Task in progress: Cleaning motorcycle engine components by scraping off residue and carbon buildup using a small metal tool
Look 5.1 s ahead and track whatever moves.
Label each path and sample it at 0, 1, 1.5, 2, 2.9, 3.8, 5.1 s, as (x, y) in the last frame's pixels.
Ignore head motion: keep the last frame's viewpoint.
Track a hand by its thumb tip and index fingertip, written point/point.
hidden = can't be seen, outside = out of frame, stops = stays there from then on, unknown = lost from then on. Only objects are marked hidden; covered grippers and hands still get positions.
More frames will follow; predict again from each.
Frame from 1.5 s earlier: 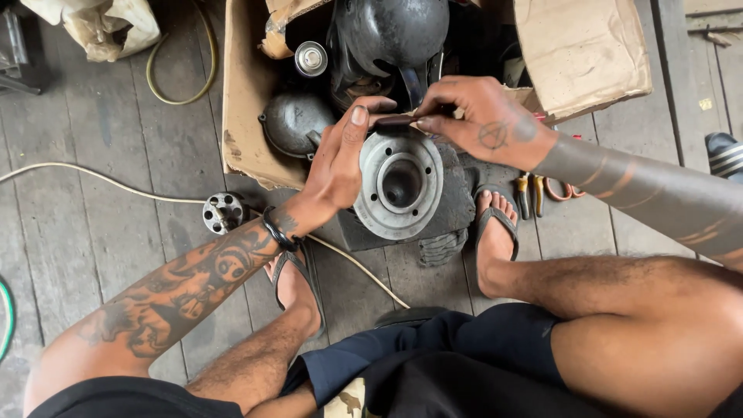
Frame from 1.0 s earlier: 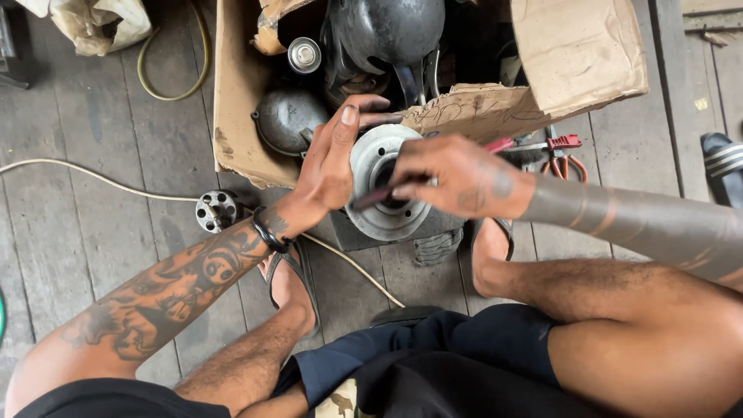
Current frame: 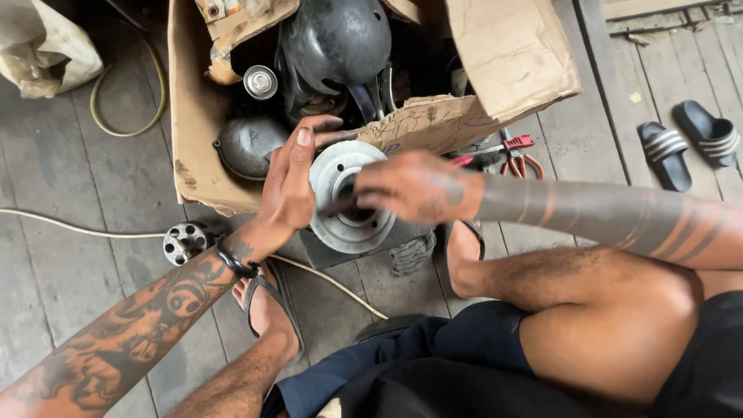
round finned metal cylinder head: (351, 196) (346, 214) (365, 208) (375, 189) (363, 216) (365, 217) (379, 205)
red-handled wire brush: (401, 186) (418, 181) (452, 154) (486, 135) (416, 164) (463, 139) (452, 157)
left hand: (303, 130)/(345, 122) (305, 142)/(349, 134) (353, 157)/(358, 136) (377, 164)/(366, 144) (355, 186)/(352, 172) (354, 187)/(355, 164) (372, 254)/(355, 156)
right hand: (370, 189)/(357, 184) (376, 188)/(364, 183) (420, 179)/(413, 170) (470, 142)/(457, 137) (385, 193)/(388, 183) (428, 167)/(424, 161) (421, 180)/(414, 179)

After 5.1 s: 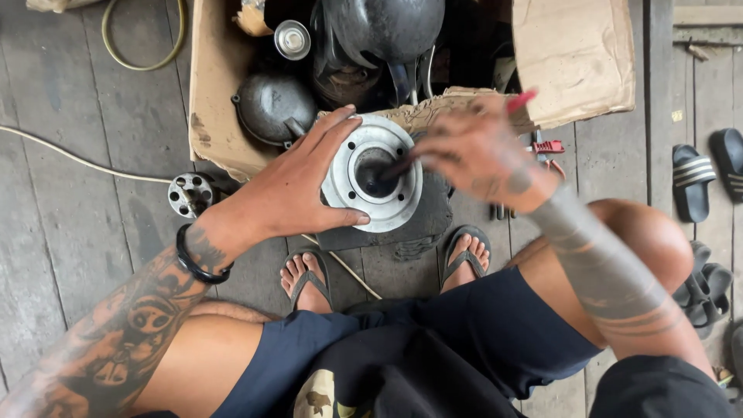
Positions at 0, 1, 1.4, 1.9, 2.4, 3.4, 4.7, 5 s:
round finned metal cylinder head: (373, 174) (374, 177) (375, 184) (376, 189) (378, 188) stops
red-handled wire brush: (457, 137) (472, 139) (503, 110) (454, 146) (502, 99) (511, 86) (504, 88) (477, 108)
left hand: (357, 222)/(356, 118) (349, 230)/(366, 119) (357, 233)/(365, 129) (363, 235)/(371, 139) (363, 234)/(371, 147) (364, 232)/(370, 150) (369, 233)/(375, 157) (368, 232)/(374, 155)
right hand: (421, 156)/(413, 154) (439, 159)/(430, 152) (443, 144)/(441, 136) (425, 160)/(410, 155) (455, 132)/(445, 127) (453, 124)/(452, 119) (446, 129)/(441, 123) (435, 143)/(429, 137)

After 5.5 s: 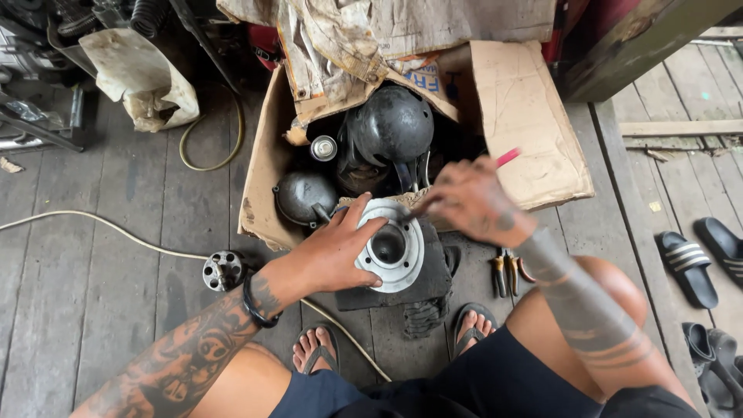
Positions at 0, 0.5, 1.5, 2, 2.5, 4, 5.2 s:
round finned metal cylinder head: (387, 245) (386, 246) (386, 243) (384, 242) (385, 246) (381, 249) (382, 261)
red-handled wire brush: (462, 186) (441, 208) (450, 199) (447, 190) (467, 181) (459, 194) (451, 292)
left hand: (376, 284)/(381, 222) (376, 284)/(380, 224) (376, 282)/(380, 222) (375, 281)/(379, 221) (376, 284)/(379, 223) (373, 288)/(376, 228) (368, 244)/(368, 212)
right hand: (430, 211)/(429, 204) (415, 230)/(411, 225) (421, 218)/(417, 213) (425, 213)/(420, 206) (431, 204)/(432, 197) (432, 214)/(428, 207) (433, 287)/(418, 264)

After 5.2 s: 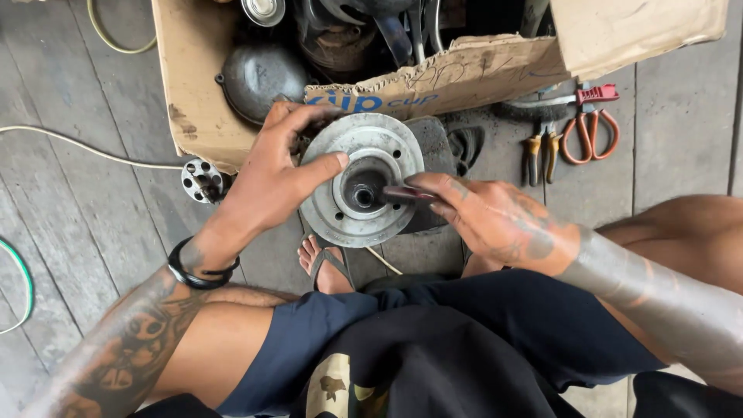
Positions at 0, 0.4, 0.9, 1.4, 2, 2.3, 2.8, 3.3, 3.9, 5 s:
round finned metal cylinder head: (362, 180) (354, 177) (336, 163) (345, 172) (342, 167) (342, 169) (344, 169) stops
red-handled wire brush: (464, 209) (455, 209) (442, 188) (444, 198) (440, 195) (435, 199) stops
left hand: (338, 160)/(333, 105) (336, 156)/(320, 111) (334, 187)/(305, 120) (365, 196)/(335, 132) (354, 188)/(318, 117) (348, 185)/(319, 107) (344, 184)/(319, 109) (344, 185)/(321, 109) (346, 182)/(321, 109) (347, 181)/(325, 104)
right hand: (440, 201)/(417, 174) (448, 216)/(395, 175) (441, 183)/(383, 158) (427, 197)/(378, 170) (416, 198)/(375, 170) (417, 205)/(374, 174) stops

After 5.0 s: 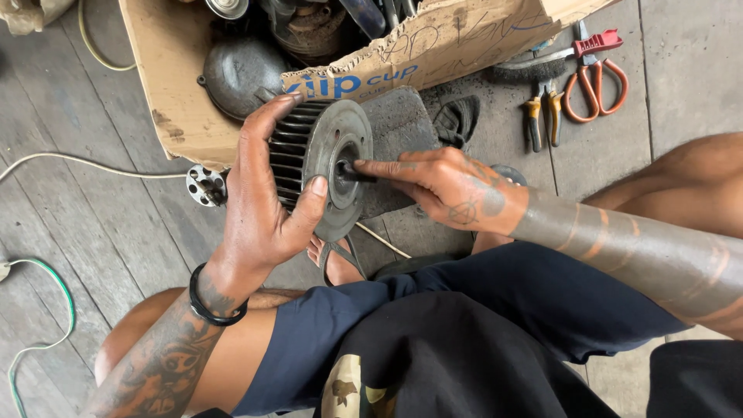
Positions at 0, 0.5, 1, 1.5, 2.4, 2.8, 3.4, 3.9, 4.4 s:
red-handled wire brush: (432, 185) (433, 185) (434, 184) (430, 182) (439, 138) (450, 157) (443, 140) (443, 146) (446, 151)
right hand: (408, 191)/(359, 169) (410, 194)/(360, 171) (420, 192)/(362, 170) (405, 185)/(356, 153) (401, 176)/(351, 166) (423, 172)/(366, 150) (401, 166)/(352, 142) (412, 171)/(354, 158) (410, 175)/(356, 151)

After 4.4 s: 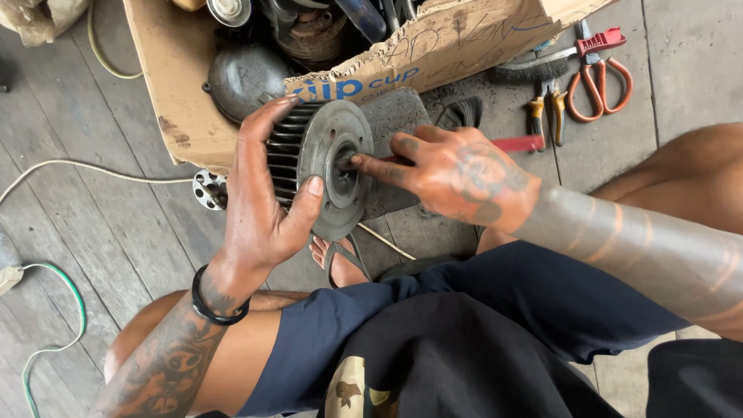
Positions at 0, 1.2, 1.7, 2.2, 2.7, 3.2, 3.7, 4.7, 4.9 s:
red-handled wire brush: (443, 154) (453, 161) (418, 215) (449, 146) (440, 140) (442, 138) (456, 172) (452, 144) (447, 155)
left hand: (319, 178)/(289, 104) (318, 181)/(290, 104) (323, 176)/(289, 104) (321, 182)/(290, 108) (310, 174)/(282, 102) (316, 175)/(286, 101) (332, 183)/(303, 105) stops
right hand: (409, 178)/(355, 155) (424, 176)/(370, 156) (387, 204)/(360, 165) (416, 181)/(370, 170) (406, 166)/(355, 147) (407, 165)/(351, 155) (428, 179)/(378, 165) (404, 172)/(358, 159) (413, 173)/(367, 144)

